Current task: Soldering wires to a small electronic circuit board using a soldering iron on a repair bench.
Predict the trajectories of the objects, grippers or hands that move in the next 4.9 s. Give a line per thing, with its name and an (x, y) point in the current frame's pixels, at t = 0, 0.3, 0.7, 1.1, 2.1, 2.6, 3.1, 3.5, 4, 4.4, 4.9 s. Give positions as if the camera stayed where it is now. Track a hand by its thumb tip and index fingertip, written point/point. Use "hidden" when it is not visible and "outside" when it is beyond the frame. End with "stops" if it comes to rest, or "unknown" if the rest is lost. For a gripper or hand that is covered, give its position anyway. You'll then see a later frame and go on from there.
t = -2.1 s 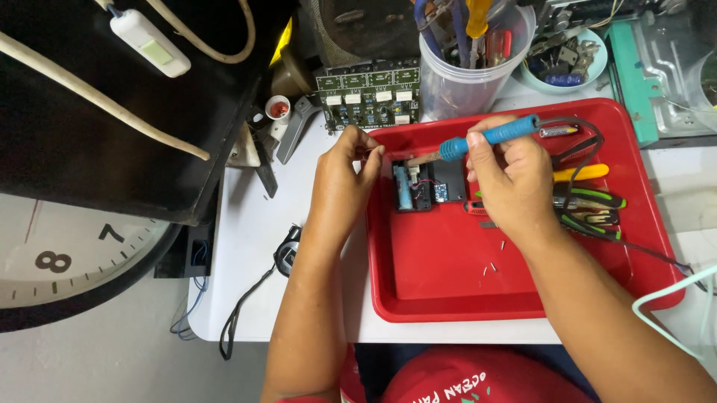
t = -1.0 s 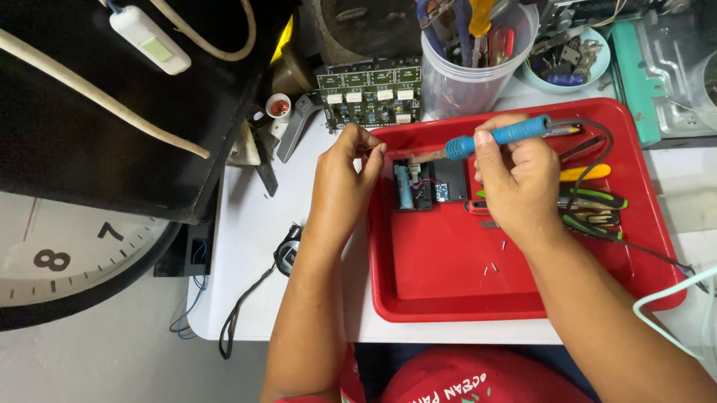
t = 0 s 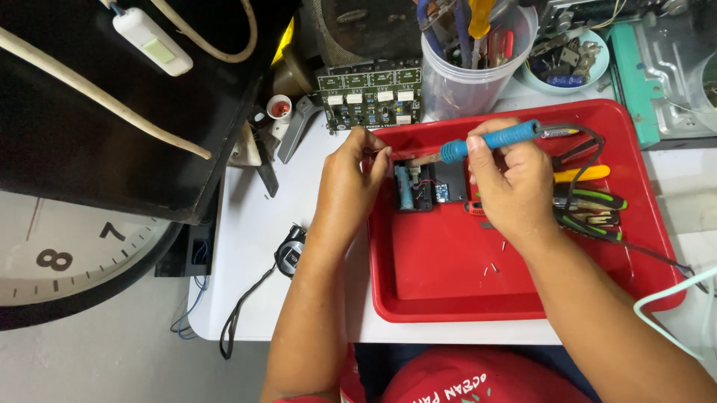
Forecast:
blue soldering iron: (465, 147) (468, 146) (468, 146) (462, 149) (502, 142) (508, 150) (501, 129) (501, 104) (486, 127) (473, 134) (466, 137)
small coil of solder wire: (373, 154) (370, 153) (366, 151) (369, 153) (352, 148) (379, 159) (371, 155) (360, 155) (374, 161) (376, 165) (379, 166)
left hand: (387, 153)/(381, 152) (383, 151)/(378, 151) (380, 150)/(377, 150) (382, 151)/(378, 151) (361, 143)/(355, 152) (389, 157)/(379, 163) (385, 150)/(376, 159) (374, 150)/(365, 159) (386, 159)/(377, 165) (385, 165)/(381, 168) (390, 167)/(387, 165)
right hand: (479, 137)/(471, 139) (483, 136)/(475, 138) (481, 137)/(473, 138) (475, 139)/(469, 141) (520, 129)/(509, 131) (517, 142)/(522, 134) (510, 113)/(508, 119) (521, 77)/(508, 91) (492, 107)/(486, 114) (477, 115)/(475, 125) (469, 121)/(467, 129)

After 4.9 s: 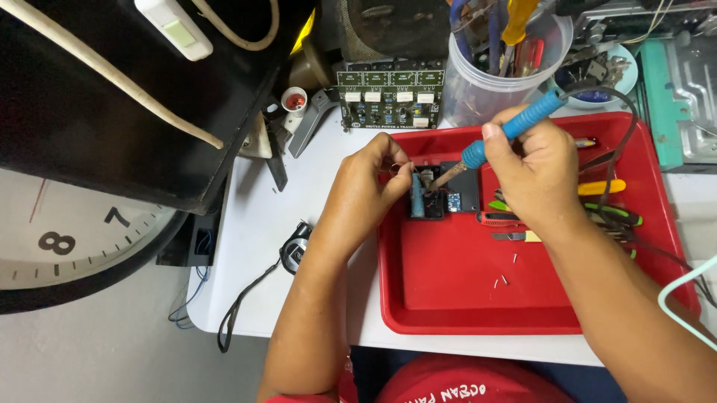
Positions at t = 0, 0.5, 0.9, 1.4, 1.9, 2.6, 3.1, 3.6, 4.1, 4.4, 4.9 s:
blue soldering iron: (487, 146) (483, 146) (486, 132) (514, 129) (509, 98) (509, 123) (499, 120) (481, 128) stops
small coil of solder wire: (395, 169) (395, 168) (392, 168) (385, 161) (378, 160) (385, 163) (381, 162) (390, 167) stops
left hand: (407, 170)/(404, 168) (408, 171)/(404, 167) (406, 169)/(402, 166) (399, 158)/(389, 168) (394, 155)/(384, 164) (398, 159)/(388, 166) (396, 160)/(386, 167) (403, 170)/(400, 168) stops
right hand: (493, 129)/(490, 138) (489, 131)/(488, 139) (496, 112)/(491, 122) (532, 102)/(521, 119) (521, 75)/(516, 81) (528, 87)/(513, 104) (511, 86)/(504, 100) (487, 91)/(481, 112) stops

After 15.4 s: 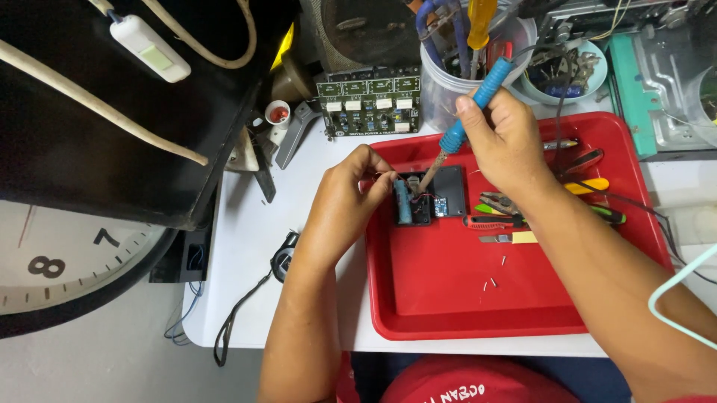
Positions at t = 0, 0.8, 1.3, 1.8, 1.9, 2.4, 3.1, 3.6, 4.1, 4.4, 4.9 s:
blue soldering iron: (457, 133) (457, 134) (456, 134) (485, 118) (492, 115) (507, 151) (469, 194) (430, 274) (421, 274) (417, 274) (419, 269)
right hand: (469, 96)/(462, 116) (466, 98)/(461, 117) (465, 100)/(461, 118) (502, 78)/(490, 92) (509, 74)/(499, 92) (515, 125)/(510, 140) (470, 196)/(476, 179) (408, 309)/(422, 290) (397, 306)/(414, 288) (395, 303)/(411, 287) (398, 296)/(414, 280)

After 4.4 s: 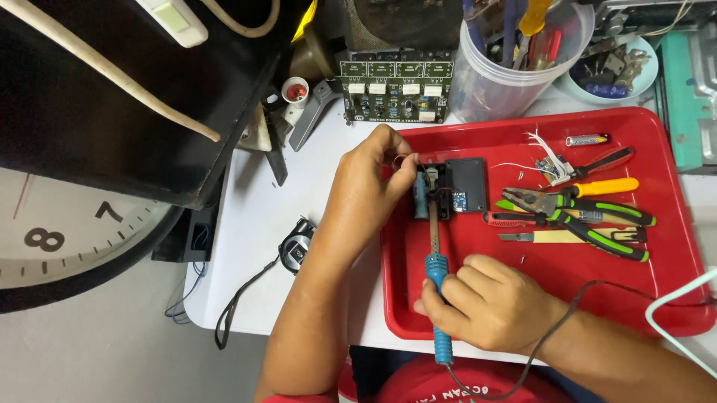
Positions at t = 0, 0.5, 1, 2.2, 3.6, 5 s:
small coil of solder wire: (400, 162) (402, 163) (404, 163) (403, 162) (399, 154) (368, 135)
left hand: (411, 160)/(402, 164) (413, 160)/(404, 165) (414, 163)/(408, 164) (415, 162)/(407, 164) (413, 153)/(405, 158) (380, 130)/(377, 137)
right hand: (411, 305)/(430, 289) (415, 298)/(434, 282) (417, 293)/(431, 278) stops

